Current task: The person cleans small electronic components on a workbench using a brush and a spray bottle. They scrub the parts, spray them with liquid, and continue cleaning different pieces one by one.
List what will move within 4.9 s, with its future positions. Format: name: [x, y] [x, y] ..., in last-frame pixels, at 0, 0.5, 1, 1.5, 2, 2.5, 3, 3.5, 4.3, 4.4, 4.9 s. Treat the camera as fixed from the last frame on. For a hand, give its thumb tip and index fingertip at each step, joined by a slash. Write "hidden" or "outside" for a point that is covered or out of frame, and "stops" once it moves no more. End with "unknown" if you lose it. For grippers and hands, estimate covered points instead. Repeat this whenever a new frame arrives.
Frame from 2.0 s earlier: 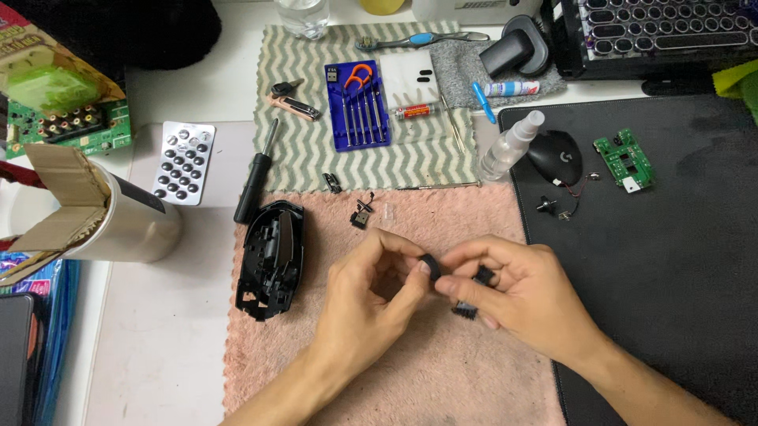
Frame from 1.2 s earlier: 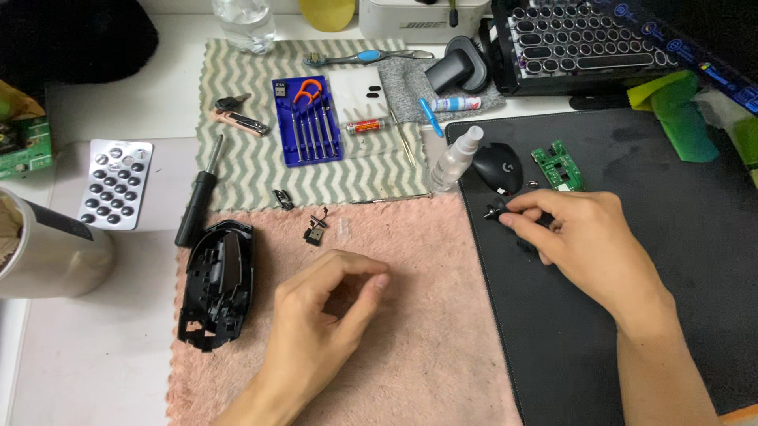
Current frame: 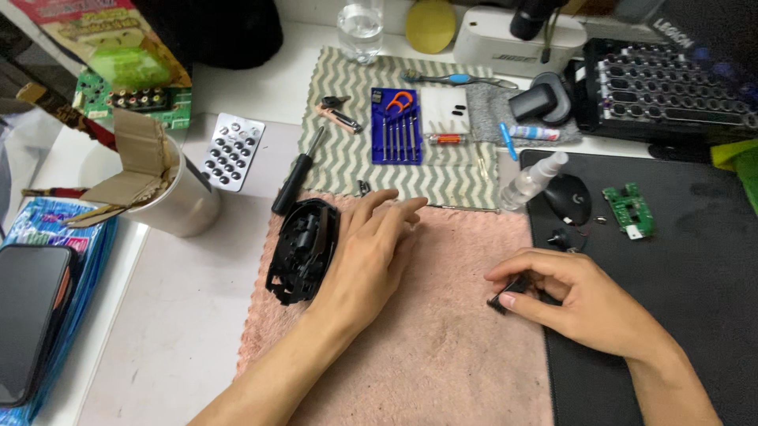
clear spray bottle: [531, 182] [531, 182] [532, 181] [556, 199] [576, 221] [579, 226] [589, 229] [570, 237] [567, 254] [565, 253] [560, 254]
thin black plastic lever: [397, 214] [397, 214] [397, 214] [397, 214] [424, 256] stops
tiny black square button: hidden hidden hidden [391, 230] [391, 230] [391, 230] [392, 240] [393, 250] [402, 277] [405, 273] [409, 277]
left hand: [421, 234]/[421, 202] [444, 288]/[465, 263] [385, 246]/[406, 199] [399, 246]/[408, 190] [436, 276]/[444, 218] [395, 233]/[416, 188] [401, 213]/[438, 170] [403, 257]/[423, 218] [407, 290]/[418, 246] [413, 287]/[407, 269] [429, 272]/[421, 260]
right hand: [501, 302]/[486, 283] [534, 239]/[547, 220] [499, 214]/[567, 137] [534, 215]/[594, 149] [552, 237]/[616, 176] [560, 242]/[622, 180] [572, 249]/[655, 173] [566, 258]/[626, 182] [566, 268]/[597, 193] [565, 268]/[598, 194] [557, 268]/[590, 196]

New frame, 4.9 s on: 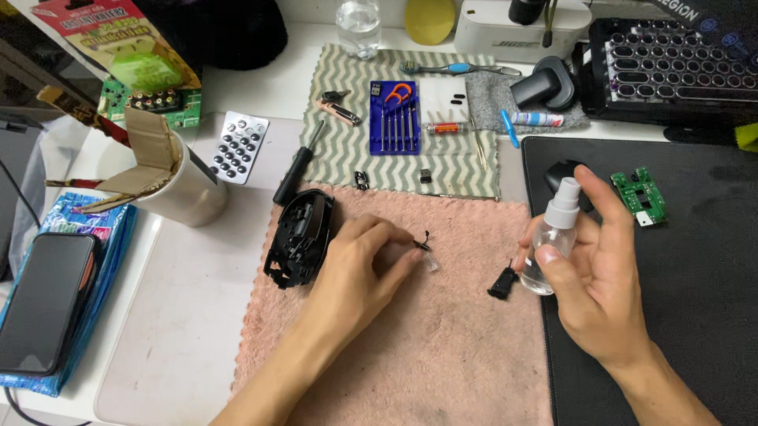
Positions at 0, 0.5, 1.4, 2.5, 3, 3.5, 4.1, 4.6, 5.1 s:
clear spray bottle: [551, 238] [534, 258] [495, 290] [547, 247] [575, 238] [548, 253] [477, 317] [557, 211] [505, 150]
black plastic bracket: [361, 180] [361, 180] [361, 180] [361, 180] [372, 175] [417, 288] [409, 284] stops
left hand: [419, 257]/[412, 246] [403, 263]/[403, 250] [360, 272]/[386, 239] [353, 204]/[352, 164] [364, 194]/[373, 148] [417, 305]/[407, 282] [336, 341]/[335, 341] [406, 321]/[390, 290] [421, 300]/[413, 274]
right hand: [545, 250]/[578, 176] [529, 263]/[528, 201] [469, 300]/[470, 244] [520, 249]/[541, 192] [547, 238]/[577, 177] [522, 260]/[536, 208] [459, 319]/[454, 278] [546, 206]/[553, 153] [480, 157]/[505, 128]

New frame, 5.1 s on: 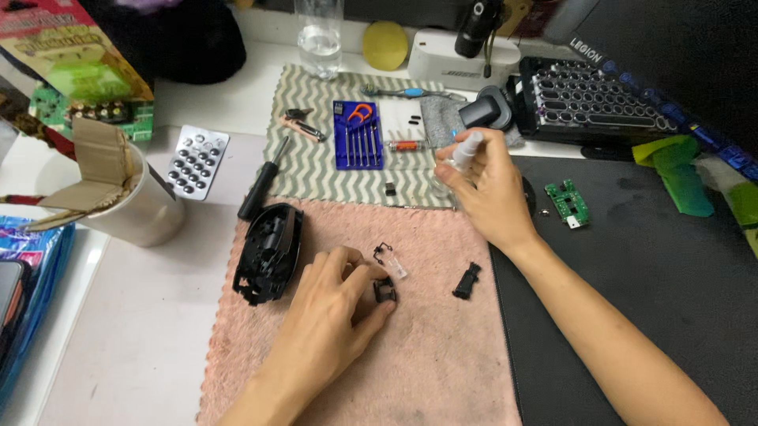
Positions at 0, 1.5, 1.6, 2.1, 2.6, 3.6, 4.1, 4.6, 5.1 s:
small black brush: [467, 280] [428, 261] [436, 251] [428, 257] [421, 262] [415, 263] [422, 262] [419, 273] [423, 276]
black plastic bracket: [384, 290] [412, 258] [413, 255] [412, 256] [405, 255] [403, 261] [403, 256] [406, 261] [404, 262]
left hand: [392, 305]/[384, 281] [422, 278]/[418, 250] [419, 278]/[414, 248] [420, 277]/[414, 249] [412, 277]/[410, 245] [411, 282]/[407, 250] [409, 279]/[409, 250] [406, 285]/[408, 252] [409, 288]/[397, 261]
right hand: [438, 170]/[458, 144] [425, 263]/[424, 256] [437, 242]/[433, 248] [427, 253]/[427, 250] [429, 253]/[416, 257] [421, 263]/[412, 259] [432, 260]/[419, 255] [428, 276]/[421, 272] [422, 280]/[417, 272]

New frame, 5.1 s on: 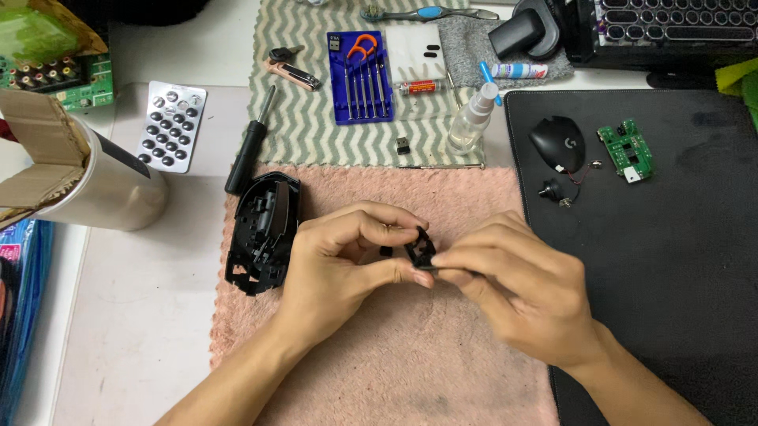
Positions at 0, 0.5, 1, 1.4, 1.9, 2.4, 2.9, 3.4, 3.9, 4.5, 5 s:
small black brush: [443, 269] [434, 266] [453, 250] [453, 252] [445, 256] [472, 243] [440, 249] [440, 251] [452, 247] stops
left hand: [426, 278]/[411, 245] [426, 275]/[400, 252] [432, 276]/[412, 247] [432, 277]/[416, 242] [426, 274]/[412, 245] [432, 271]/[419, 232] [427, 287]/[414, 204] [425, 286]/[418, 192] [427, 281]/[415, 244] [422, 257]/[422, 229] [426, 260]/[417, 235]
right hand: [442, 272]/[436, 262] [437, 273]/[430, 259] [442, 249]/[436, 240] [443, 261]/[436, 252] [440, 262]/[432, 249] [471, 242]/[467, 242] [464, 246]/[440, 243] [440, 253]/[433, 247] [448, 253]/[441, 246] [439, 252]/[435, 244] [444, 247]/[437, 242]

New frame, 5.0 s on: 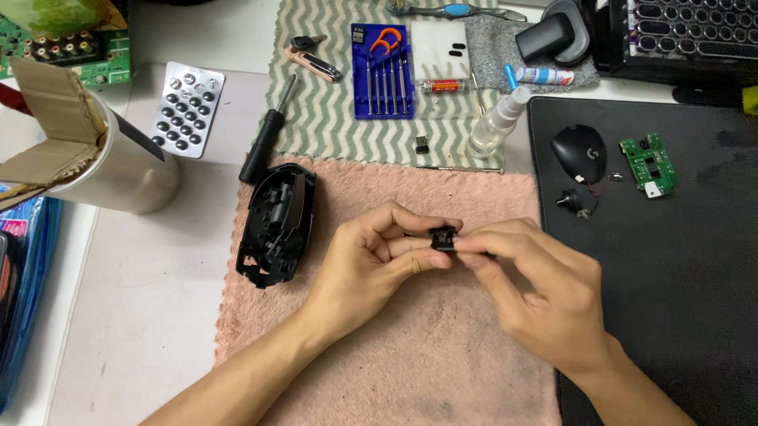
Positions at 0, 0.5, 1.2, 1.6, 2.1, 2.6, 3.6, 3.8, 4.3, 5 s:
small black brush: [468, 251] [460, 249] [474, 235] [476, 238] [481, 230] [465, 231] [467, 236] [463, 232] [506, 247] [530, 299]
black plastic bracket: [443, 239] [446, 240] [455, 239] [455, 239] [450, 231] [450, 232] [459, 230] [462, 229] [465, 227] [475, 261]
left hand: [444, 263]/[435, 237] [446, 265]/[438, 241] [451, 266]/[455, 232] [449, 264]/[453, 228] [446, 259]/[440, 230] [446, 262]/[430, 237] [446, 262]/[430, 241] [444, 258]/[422, 249] [455, 259]/[426, 183] [469, 301]/[448, 207]
right hand: [465, 251]/[459, 246] [466, 249]/[457, 246] [477, 233]/[470, 228] [476, 239]/[470, 231] [484, 231]/[481, 225] [482, 231]/[468, 227] [481, 235]/[472, 231] [479, 234]/[468, 229] [515, 232]/[494, 224] [478, 262]/[463, 249]

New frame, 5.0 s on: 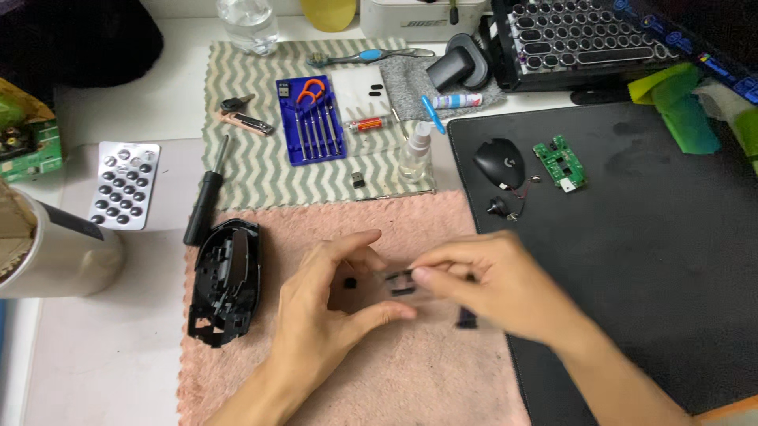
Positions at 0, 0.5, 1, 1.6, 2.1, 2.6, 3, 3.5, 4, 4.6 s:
small black brush: [468, 305] [591, 251] [492, 242] [425, 269] [416, 282] [410, 289] [413, 278] [416, 294] [418, 296] [416, 284]
clear plastic lens piece: hidden [376, 272] [376, 272] [379, 277] [399, 290] [397, 289] [401, 293] [404, 298] [400, 295] [397, 292]
black plastic bracket: [400, 283] [542, 226] [532, 229] [518, 233] stops
left hand: [412, 320]/[376, 236] [381, 315]/[364, 235] [374, 305]/[357, 241] [383, 298]/[373, 267] [395, 315]/[392, 272] [397, 311]/[393, 273] [404, 315]/[396, 282] [405, 324]/[399, 285] [402, 318]/[391, 287] [404, 319]/[391, 284]
right hand: [417, 280]/[403, 270] [553, 221]/[545, 225] [493, 251]/[475, 230] [418, 283]/[411, 272] [409, 290]/[406, 276] [406, 298]/[402, 282] [405, 287]/[409, 273] [409, 301]/[411, 286] [409, 303]/[435, 302] [412, 293]/[424, 288]

